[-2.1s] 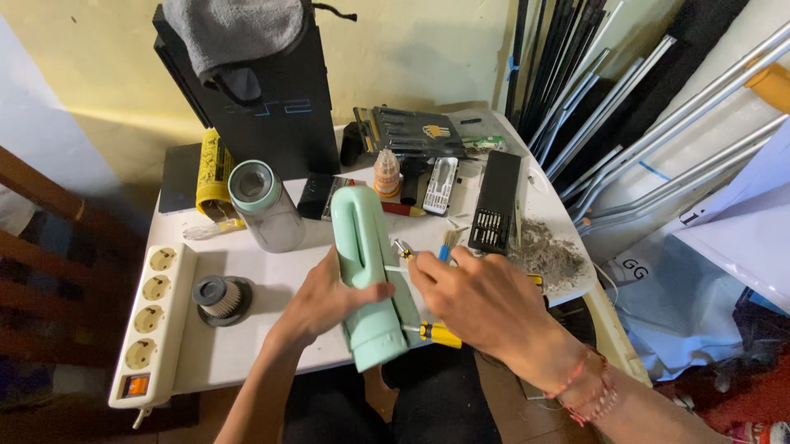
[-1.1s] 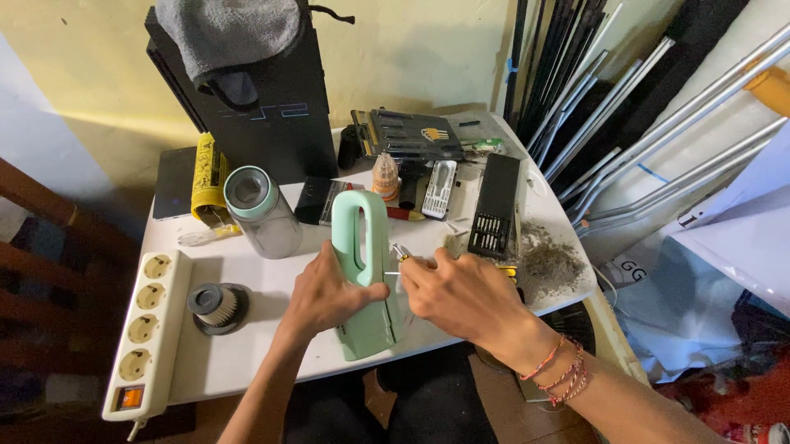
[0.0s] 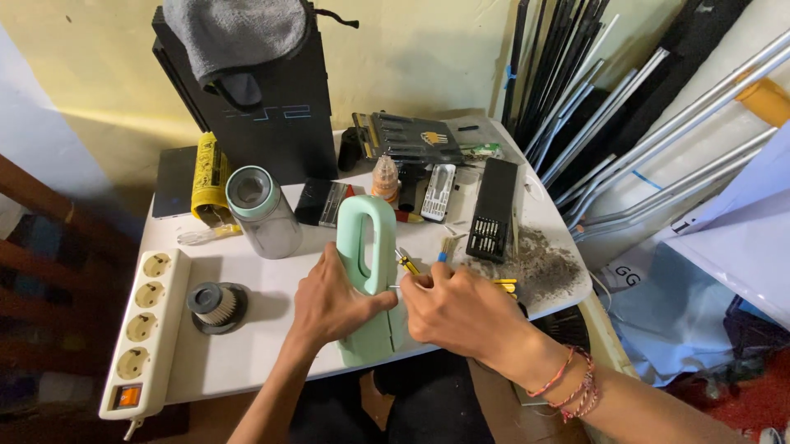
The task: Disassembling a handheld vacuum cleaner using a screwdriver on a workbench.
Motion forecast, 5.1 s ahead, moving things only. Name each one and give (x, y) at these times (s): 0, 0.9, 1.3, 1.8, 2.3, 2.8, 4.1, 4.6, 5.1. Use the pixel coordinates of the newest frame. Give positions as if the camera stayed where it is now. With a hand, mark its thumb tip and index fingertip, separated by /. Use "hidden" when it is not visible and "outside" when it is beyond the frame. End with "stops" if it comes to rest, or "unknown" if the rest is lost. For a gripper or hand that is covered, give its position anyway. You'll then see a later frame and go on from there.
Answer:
mint green handheld vacuum body: (368, 280) (368, 284) (369, 287) (369, 278) (375, 276) (380, 280) (364, 265) (391, 270) (381, 270)
long screwdriver with yellow and black handle: (452, 286) (460, 288) (462, 279) (453, 277) (443, 320) (449, 311) (435, 298) (436, 287) (430, 289)
left hand: (390, 299)/(344, 261) (391, 299)/(353, 267) (389, 304)/(362, 262) (379, 293)/(364, 253) (376, 290)/(372, 245) (383, 296)/(372, 244) (326, 257)/(371, 259) (354, 248)/(377, 240) (354, 271)/(372, 240)
right hand: (436, 298)/(450, 301) (432, 292)/(436, 286) (437, 295)/(428, 287) (421, 285)/(430, 277) (399, 338)/(395, 272) (410, 332)/(398, 282) (407, 289)/(409, 262) (424, 284)/(400, 260) (387, 284)/(399, 248)

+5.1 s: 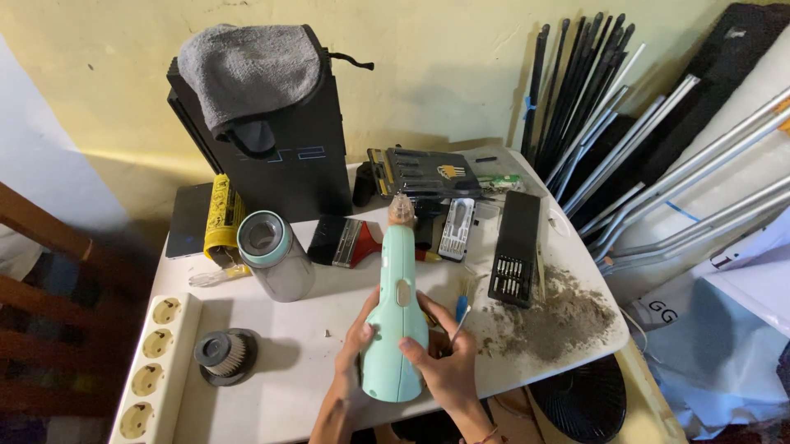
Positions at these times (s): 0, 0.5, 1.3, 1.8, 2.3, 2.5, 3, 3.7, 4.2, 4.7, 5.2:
mint green handheld vacuum body: (396, 323) (388, 322) (387, 319) (386, 317) (385, 321) (385, 320) (378, 320) (372, 307) (385, 311) (402, 305) (403, 310)
long screwdriver with yellow and black handle: (449, 344) (447, 351) (451, 350) (450, 344) (453, 349) (453, 344) (446, 350) (429, 345) (421, 333) (442, 320) (443, 324)
left hand: (367, 329)/(387, 286) (354, 322)/(381, 282) (351, 318)/(388, 277) (351, 316)/(383, 279) (351, 317)/(384, 280) (351, 323)/(380, 286) (346, 326)/(376, 290) (339, 316)/(391, 305) (352, 332)/(378, 296) (396, 384)/(387, 278) (396, 376)/(387, 284)
right hand: (403, 340)/(415, 296) (414, 347)/(419, 311) (415, 346)/(420, 310) (414, 339)/(417, 304) (420, 337)/(416, 308) (418, 340)/(415, 308) (410, 342)/(408, 309) (389, 380)/(407, 293) (378, 386)/(405, 289) (409, 370)/(424, 279) (409, 381)/(417, 280)

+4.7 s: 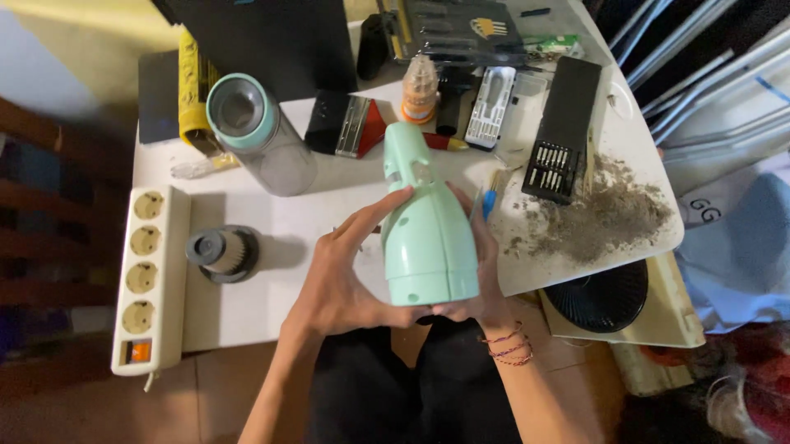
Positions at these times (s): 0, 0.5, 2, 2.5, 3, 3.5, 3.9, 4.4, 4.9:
mint green handheld vacuum body: (426, 222) (427, 228) (443, 234) (448, 234) (471, 218) (479, 215) (469, 221) (450, 226) (447, 231)
long screwdriver with yellow and black handle: (475, 241) (475, 244) (490, 257) (490, 258) (509, 248) (515, 253) (513, 254) (495, 257) (493, 259)
left hand: (417, 314)/(407, 188) (417, 305)/(407, 196) (443, 316)/(411, 201) (410, 291)/(403, 227) (391, 262)/(390, 248) (399, 247)/(401, 213) (385, 244)/(393, 227) (378, 259)/(376, 214) (373, 261)/(375, 233)
right hand: (433, 299)/(452, 188) (433, 311)/(444, 190) (441, 322)/(461, 203) (483, 270)/(449, 202) (489, 250)/(473, 193) (526, 236)/(500, 202) (525, 232)/(493, 212) (476, 248)/(469, 212) (471, 249)/(466, 216)

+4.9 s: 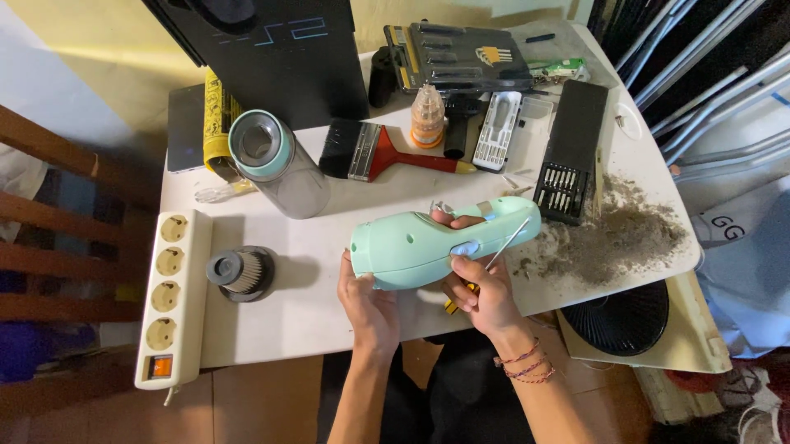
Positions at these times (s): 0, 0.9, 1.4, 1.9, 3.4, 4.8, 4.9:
mint green handheld vacuum body: (438, 244) (431, 249) (429, 251) (415, 255) (400, 247) (326, 249) (325, 249)
long screwdriver with yellow and black handle: (483, 271) (478, 272) (476, 275) (468, 287) (471, 274) (445, 287) (436, 288)
left hand: (366, 274)/(370, 246) (359, 274)/(365, 255) (349, 272)/(363, 249) (320, 272)/(361, 254) (341, 285)/(363, 275) (293, 274)/(328, 224) (295, 271)/(329, 224)
right hand: (460, 262)/(455, 229) (436, 271)/(444, 226) (433, 275)/(438, 230) (417, 291)/(423, 234) (454, 259)/(434, 235) (427, 285)/(412, 287) (417, 291)/(410, 280)

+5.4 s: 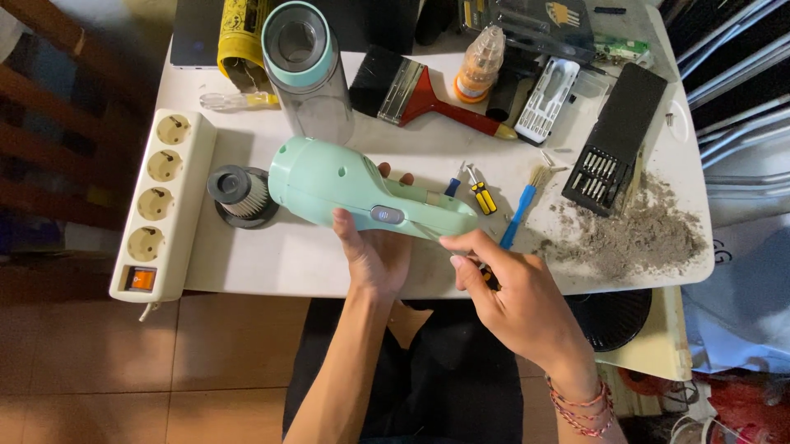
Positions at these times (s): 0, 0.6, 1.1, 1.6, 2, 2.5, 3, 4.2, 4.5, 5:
mint green handheld vacuum body: (364, 195) (365, 193) (375, 198) stops
long screwdriver with yellow and black handle: (476, 264) (474, 256) (495, 261) (491, 253) (501, 263) (528, 263) (525, 268) (536, 259) (542, 264) (534, 266)
left hand: (334, 215)/(367, 169) (360, 212)/(371, 166) (397, 217)/(371, 161) (402, 214)/(377, 162) (392, 217)/(374, 164) (392, 219)/(376, 166) (390, 214)/(376, 167) (380, 199)/(382, 173) (395, 216)/(381, 171) (395, 218)/(378, 173)
right hand: (457, 263)/(448, 242) (471, 255)/(455, 231) (481, 260)/(468, 238) (477, 247)/(471, 227) (493, 262)/(485, 241) (502, 257)/(496, 241) (503, 249)/(500, 234) (523, 255)/(512, 243) (519, 259)/(516, 254) (509, 252)/(499, 249)

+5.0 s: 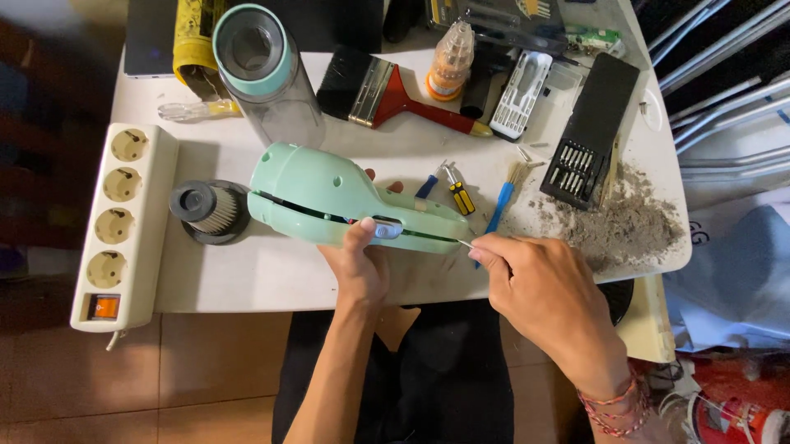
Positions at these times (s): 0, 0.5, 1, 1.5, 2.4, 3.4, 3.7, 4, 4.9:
mint green handheld vacuum body: (351, 203) (350, 202) (351, 202) (342, 224) (345, 235) (360, 222) (376, 204) (370, 195) (381, 199)
long screwdriver with yellow and black handle: (512, 266) (505, 271) (509, 267) (576, 306) (507, 272) (477, 276) (472, 296) (450, 303) (456, 300)
left hand: (368, 224)/(350, 176) (373, 221)/(348, 174) (373, 218)/(352, 176) (332, 249)/(345, 186) (303, 257)/(352, 181) (295, 220)/(393, 196) (314, 183)/(405, 181) (311, 177)/(400, 179) (319, 178)/(416, 185)
right hand: (487, 254)/(477, 250) (485, 257)/(476, 244) (483, 255)/(479, 245) (547, 321)/(525, 322) (487, 270)/(472, 248) (455, 272)/(445, 261) (451, 291)/(432, 255) (430, 298)/(409, 267) (444, 306)/(416, 273)

